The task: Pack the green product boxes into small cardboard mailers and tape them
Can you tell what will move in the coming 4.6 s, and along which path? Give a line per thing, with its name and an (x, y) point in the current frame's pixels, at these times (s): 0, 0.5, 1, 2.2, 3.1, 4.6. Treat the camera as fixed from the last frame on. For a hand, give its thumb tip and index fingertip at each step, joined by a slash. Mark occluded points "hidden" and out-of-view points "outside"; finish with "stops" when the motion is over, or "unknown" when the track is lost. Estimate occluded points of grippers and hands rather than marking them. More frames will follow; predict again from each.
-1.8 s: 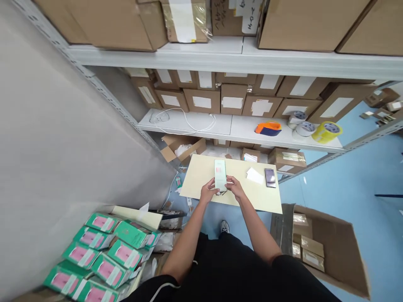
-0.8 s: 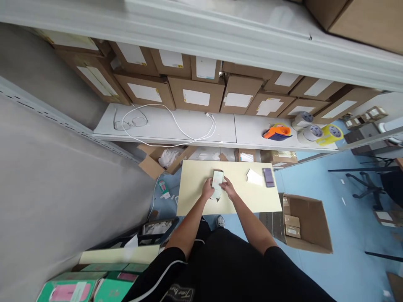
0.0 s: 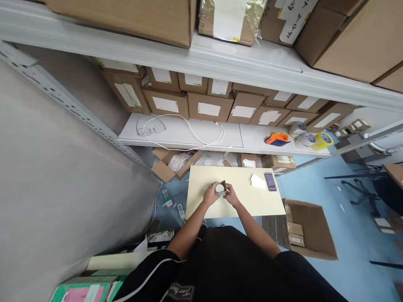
green product box: (221, 190) (221, 187) (221, 190) (242, 192) stops
white tumbler cup: (220, 189) (220, 185) (224, 188) (250, 176) (269, 191) (255, 171)
left hand: (220, 196)/(220, 183) (218, 194)/(220, 182) (220, 197)/(221, 184) (253, 188)/(245, 170) (281, 187)/(257, 158) (262, 165)/(242, 148)
right hand: (224, 195)/(224, 185) (220, 190)/(222, 185) (222, 192)/(226, 185) (252, 176)/(254, 171) (271, 207)/(268, 179) (255, 187)/(261, 165)

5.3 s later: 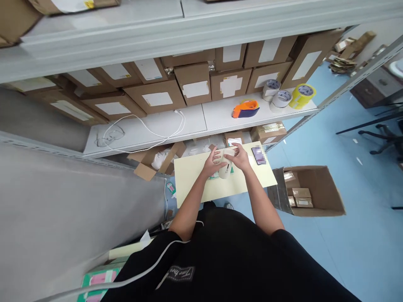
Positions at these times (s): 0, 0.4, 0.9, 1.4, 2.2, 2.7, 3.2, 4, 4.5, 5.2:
green product box: (219, 173) (217, 171) (221, 166) (212, 172) (206, 170) (183, 166) (184, 166) (187, 165) stops
white tumbler cup: (226, 163) (244, 164) (236, 160) (216, 166) (207, 168) (182, 164) stops
orange and blue tape dispenser: (246, 109) (246, 109) (246, 109) (246, 109) (246, 109) (246, 109) (246, 109) (246, 109) (246, 109) (220, 131)
left hand: (225, 162)/(217, 147) (229, 175)/(229, 162) (220, 173)/(221, 160) (213, 179)/(212, 166) (209, 175)/(202, 165) unknown
right hand: (225, 156)/(231, 144) (242, 159)/(255, 148) (238, 157)/(252, 146) (215, 168)/(221, 153) (207, 167)/(208, 166) (183, 165)/(185, 164) (186, 167)/(188, 160) (228, 150)/(230, 139) (246, 117)/(246, 107) (221, 136)/(221, 134)

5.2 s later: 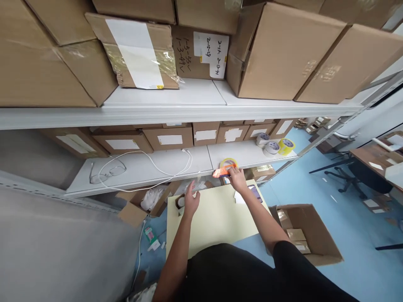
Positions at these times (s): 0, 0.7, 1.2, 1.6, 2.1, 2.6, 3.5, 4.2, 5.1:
orange and blue tape dispenser: (225, 170) (237, 216) (244, 218) (249, 220) stops
left hand: (198, 192)/(194, 180) (212, 214)/(210, 202) (224, 226)/(219, 216) (215, 248)/(206, 237) outside unknown
right hand: (228, 176)/(227, 173) (243, 222)/(240, 220) unknown

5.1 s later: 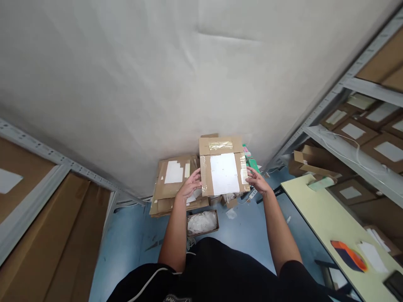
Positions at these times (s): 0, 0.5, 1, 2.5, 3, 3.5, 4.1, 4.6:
small cardboard mailer with white label: (224, 167) (305, 185) (336, 189) (354, 203) (346, 195) (339, 194) stops
left hand: (203, 183)/(202, 168) (278, 186)/(276, 173) (308, 182)/(310, 176) (359, 189)/(348, 181) (333, 185)/(333, 179) (331, 188)/(329, 182) (328, 191)/(329, 189) (327, 190)/(334, 180)
right hand: (246, 180)/(244, 167) (325, 215)/(324, 201) (349, 220)/(354, 214) (354, 219)/(351, 216) (356, 211)/(358, 213) (347, 209)/(337, 210) (350, 207)/(351, 215) (348, 209)/(349, 218)

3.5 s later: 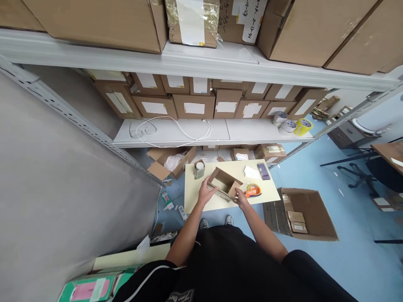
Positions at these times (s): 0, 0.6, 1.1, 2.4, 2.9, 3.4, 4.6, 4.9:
orange and blue tape dispenser: (253, 191) (253, 191) (253, 191) (253, 191) (249, 190) (246, 192) (235, 183) (237, 183)
small cardboard mailer with white label: (224, 185) (225, 182) (224, 181) (232, 179) (237, 178) (237, 179) (240, 181) (247, 179)
left hand: (217, 187)/(209, 177) (218, 189)/(216, 184) (217, 186)/(209, 171) (229, 186)/(220, 176) (228, 184)/(218, 178) (227, 185)/(214, 179) unknown
right hand: (236, 186)/(233, 186) (237, 187)/(239, 182) (236, 185)/(240, 182) (238, 186)/(241, 179) (255, 188)/(252, 184) (253, 198)/(250, 194) (241, 187)/(241, 184) (244, 188)/(242, 182)

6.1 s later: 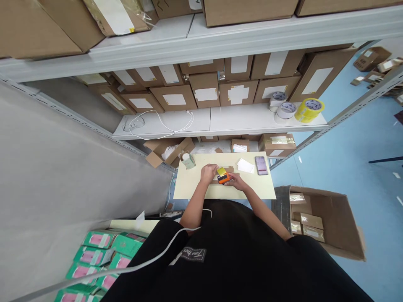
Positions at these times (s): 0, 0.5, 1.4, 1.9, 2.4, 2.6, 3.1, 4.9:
orange and blue tape dispenser: (223, 176) (221, 179) (220, 176) (220, 172) (218, 171) (219, 172) (224, 167) (225, 171)
left hand: (216, 167)/(218, 169) (215, 171)/(218, 172) (215, 169)/(217, 169) (214, 165)/(216, 167) (207, 151)/(206, 153) (211, 152)/(211, 153) (211, 151)/(212, 151) (201, 164)/(202, 164)
right hand: (224, 185)/(223, 177) (222, 188)/(222, 182) (218, 183)/(222, 176) (217, 180)/(221, 172) (218, 185)/(218, 171) (216, 182)/(215, 170) (220, 174)/(220, 164) (223, 174)/(228, 174)

